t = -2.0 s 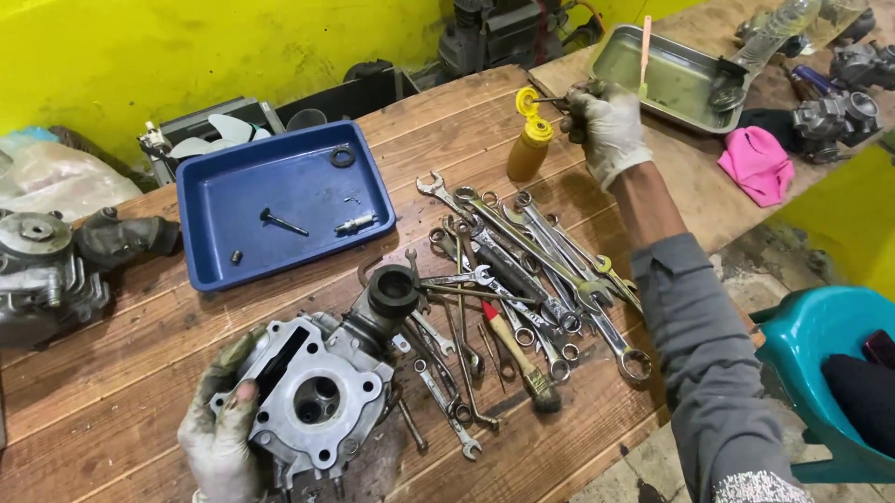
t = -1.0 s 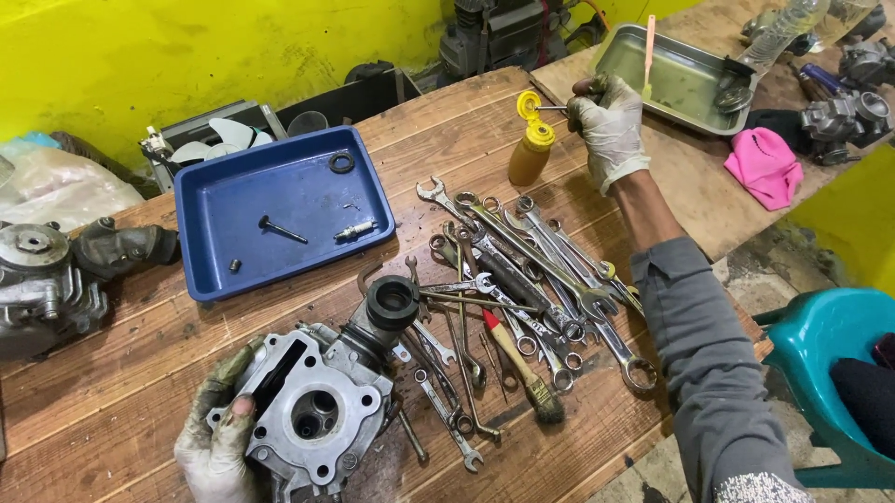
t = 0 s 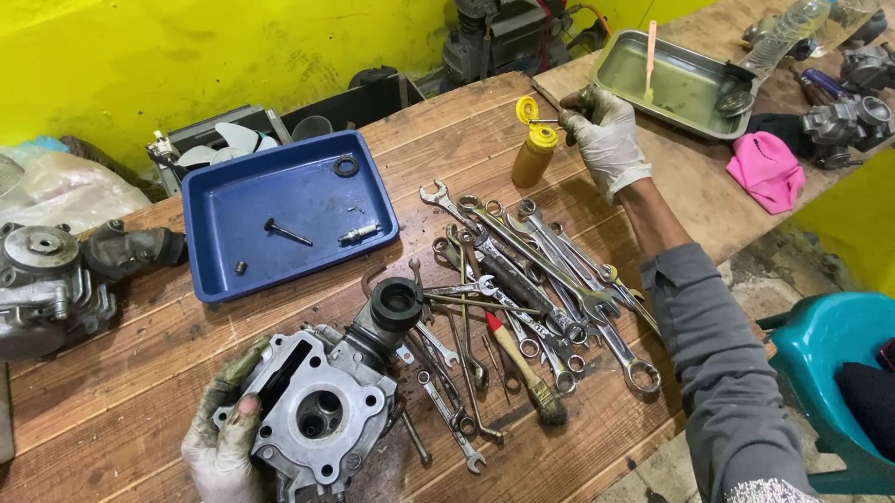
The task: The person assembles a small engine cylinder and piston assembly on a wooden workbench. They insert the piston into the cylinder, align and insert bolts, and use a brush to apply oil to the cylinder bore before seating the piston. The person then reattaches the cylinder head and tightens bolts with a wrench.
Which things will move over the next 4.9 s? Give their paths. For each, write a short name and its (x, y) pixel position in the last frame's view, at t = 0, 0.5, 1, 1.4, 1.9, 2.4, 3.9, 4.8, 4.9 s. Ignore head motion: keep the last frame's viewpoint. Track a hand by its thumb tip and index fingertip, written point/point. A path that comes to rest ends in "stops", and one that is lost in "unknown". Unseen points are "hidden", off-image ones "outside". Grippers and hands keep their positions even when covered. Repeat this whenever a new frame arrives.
silver cylinder head with black intake pipe: (323, 407) (323, 406) (323, 406) (322, 407) (322, 406) (323, 406) (325, 407) (308, 412) (304, 414)
engine valve with thin metal stem: (552, 122) (551, 121) (552, 120) (552, 124) (551, 124) (548, 124) (551, 118) (363, 378) (350, 393)
left hand: (253, 399)/(245, 360) (252, 400)/(246, 360) (253, 399)/(248, 357) (253, 399)/(249, 357) (254, 399)/(247, 358) (253, 399)/(249, 358) (254, 399)/(252, 356) (235, 406)/(250, 355) (227, 409)/(250, 356)
right hand: (561, 116)/(561, 106) (562, 115)/(568, 114) (567, 122)/(562, 99) (564, 114)/(568, 124) (564, 109)/(563, 127) (560, 118)/(561, 112) (565, 104)/(567, 101) (401, 388)/(392, 343) (382, 403)/(375, 357)

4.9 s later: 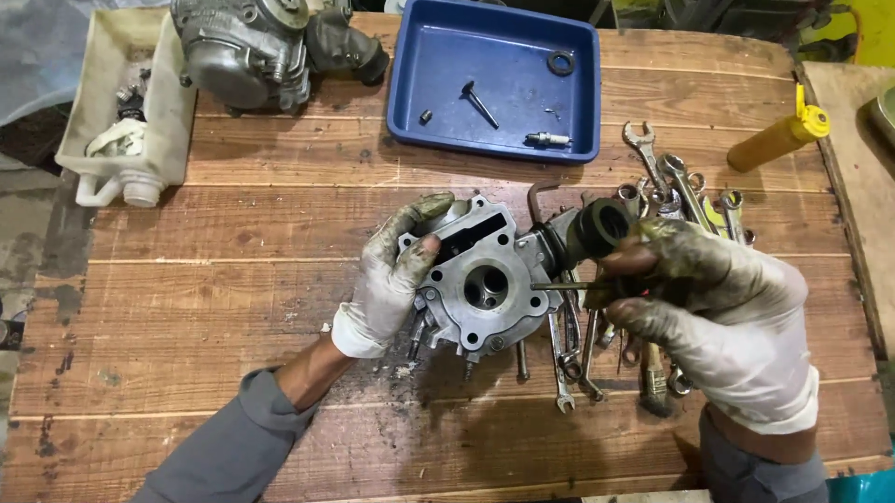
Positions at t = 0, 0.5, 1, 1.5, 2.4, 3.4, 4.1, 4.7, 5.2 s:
silver cylinder head with black intake pipe: (488, 279) (477, 274) (472, 275) (472, 276) (469, 270) (472, 268) (471, 268) (488, 276) (491, 273)
engine valve with thin metal stem: (576, 285) (512, 276) (501, 274) (499, 275) (475, 285) (486, 280) (487, 281) hidden hidden
left hand: (436, 237)/(452, 201) (418, 235)/(438, 201) (416, 234)/(440, 204) (417, 233)/(439, 202) (418, 235)/(437, 200) (418, 232)/(442, 198) (422, 238)/(446, 201) (425, 237)/(443, 203) (431, 238)/(450, 202)
right hand: (612, 311)/(624, 265) (514, 293)/(524, 253) (487, 286)/(499, 253) (486, 292)/(495, 256) (473, 303)/(470, 267) (541, 312)/(489, 282) (525, 293)/(505, 281) (619, 223)/(605, 201) (741, 244)/(745, 213)

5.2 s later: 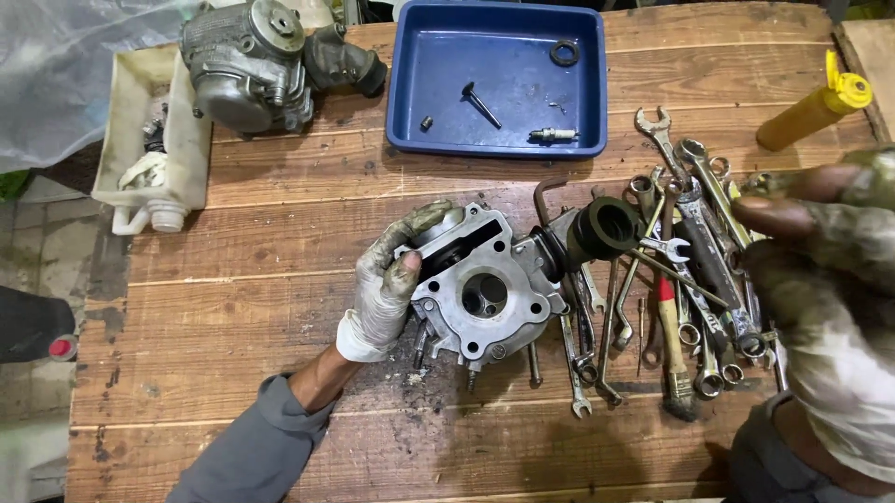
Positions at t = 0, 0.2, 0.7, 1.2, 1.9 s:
left hand: (418, 255)/(443, 214) (420, 256)/(444, 211) (417, 258)/(442, 214) (404, 268)/(433, 215) (395, 266)/(427, 214)
right hand: (749, 244)/(750, 211) (756, 239)/(769, 209) (725, 220)/(736, 183) (652, 213)/(670, 174) (662, 184)/(671, 139)

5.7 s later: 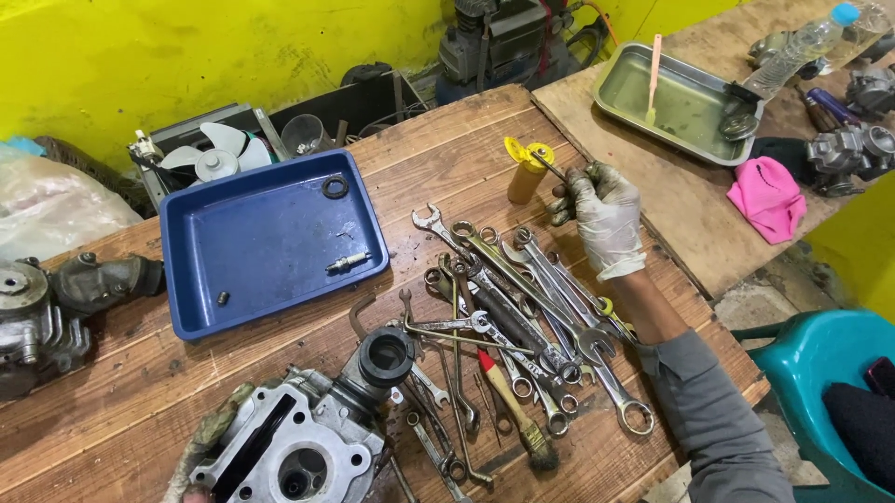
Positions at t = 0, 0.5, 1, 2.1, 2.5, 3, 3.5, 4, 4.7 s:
silver cylinder head with black intake pipe: hidden hidden (304, 449) (320, 422) (283, 462) (279, 453) stops
dark engine valve: (554, 169) (557, 170) (558, 174) (531, 265) (518, 307) (317, 449) (313, 447) (310, 452) (297, 460)
right hand: (569, 170)/(571, 178) (552, 181)/(571, 166) (560, 182)/(571, 168) (580, 197)/(583, 195) (562, 314)/(570, 287) (355, 446)/(355, 420) (344, 446)/(349, 417) (332, 462)/(334, 435) (317, 474)/(317, 447)

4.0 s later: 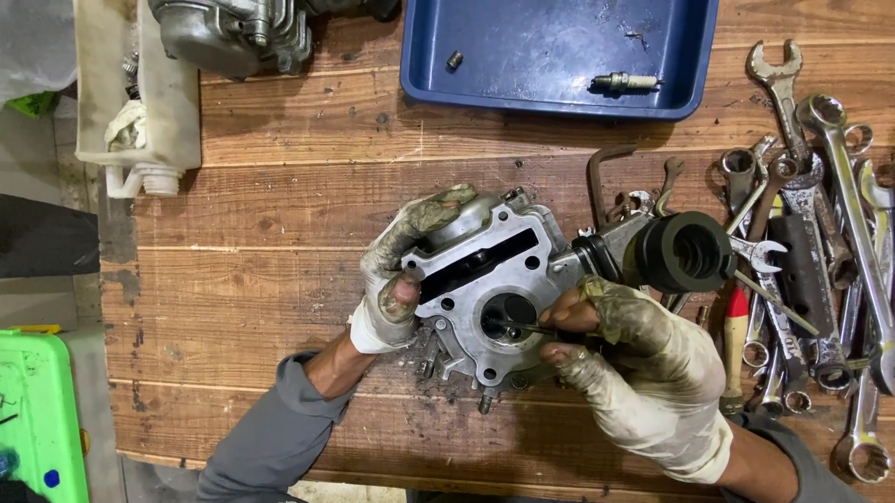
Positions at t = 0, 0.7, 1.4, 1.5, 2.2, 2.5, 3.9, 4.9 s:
silver cylinder head with black intake pipe: (501, 296) (500, 298) (495, 297) (495, 298) (497, 296) (497, 297) (505, 310) (515, 318)
dark engine valve: (538, 330) (525, 332) (509, 330) (508, 329) (511, 330) (504, 327) hidden hidden
left hand: (408, 290)/(450, 206) (407, 289)/(450, 209) (407, 287)/(450, 210) (406, 288)/(453, 210) (407, 289)/(450, 211) (406, 289)/(452, 212) (401, 299)/(454, 213) (421, 294)/(424, 188)
right hand: (550, 349)/(568, 325) (533, 355)/(548, 329) (517, 349)/(521, 327) (527, 345)/(515, 319) (524, 353)/(536, 317) (505, 351)/(522, 310) (681, 382)/(670, 349) (674, 290)/(651, 215)

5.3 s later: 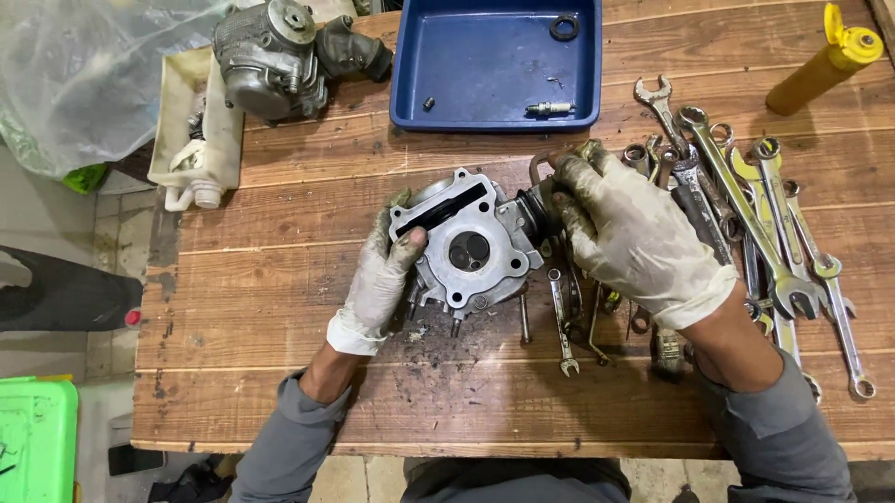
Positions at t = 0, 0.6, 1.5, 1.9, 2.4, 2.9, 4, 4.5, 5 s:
silver cylinder head with black intake pipe: (468, 243) (470, 265) (478, 278) (485, 280) (484, 276) (488, 275) (447, 249) (428, 222) (428, 204)
left hand: (419, 232)/(415, 193) (449, 270)/(441, 221) (441, 271)/(419, 212) (492, 386)/(457, 250) (463, 358)/(417, 254) (462, 370)/(467, 267) (434, 307)/(398, 221) (394, 258)/(387, 200) (406, 249)/(390, 205)
right hand: (572, 209)/(551, 156) (566, 239)/(552, 209) (581, 257)/(569, 223) (583, 254)/(580, 227) (586, 281)/(577, 213) (594, 280)/(584, 227) (522, 220)/(541, 138) (495, 239)/(524, 120) (441, 264)/(473, 147)

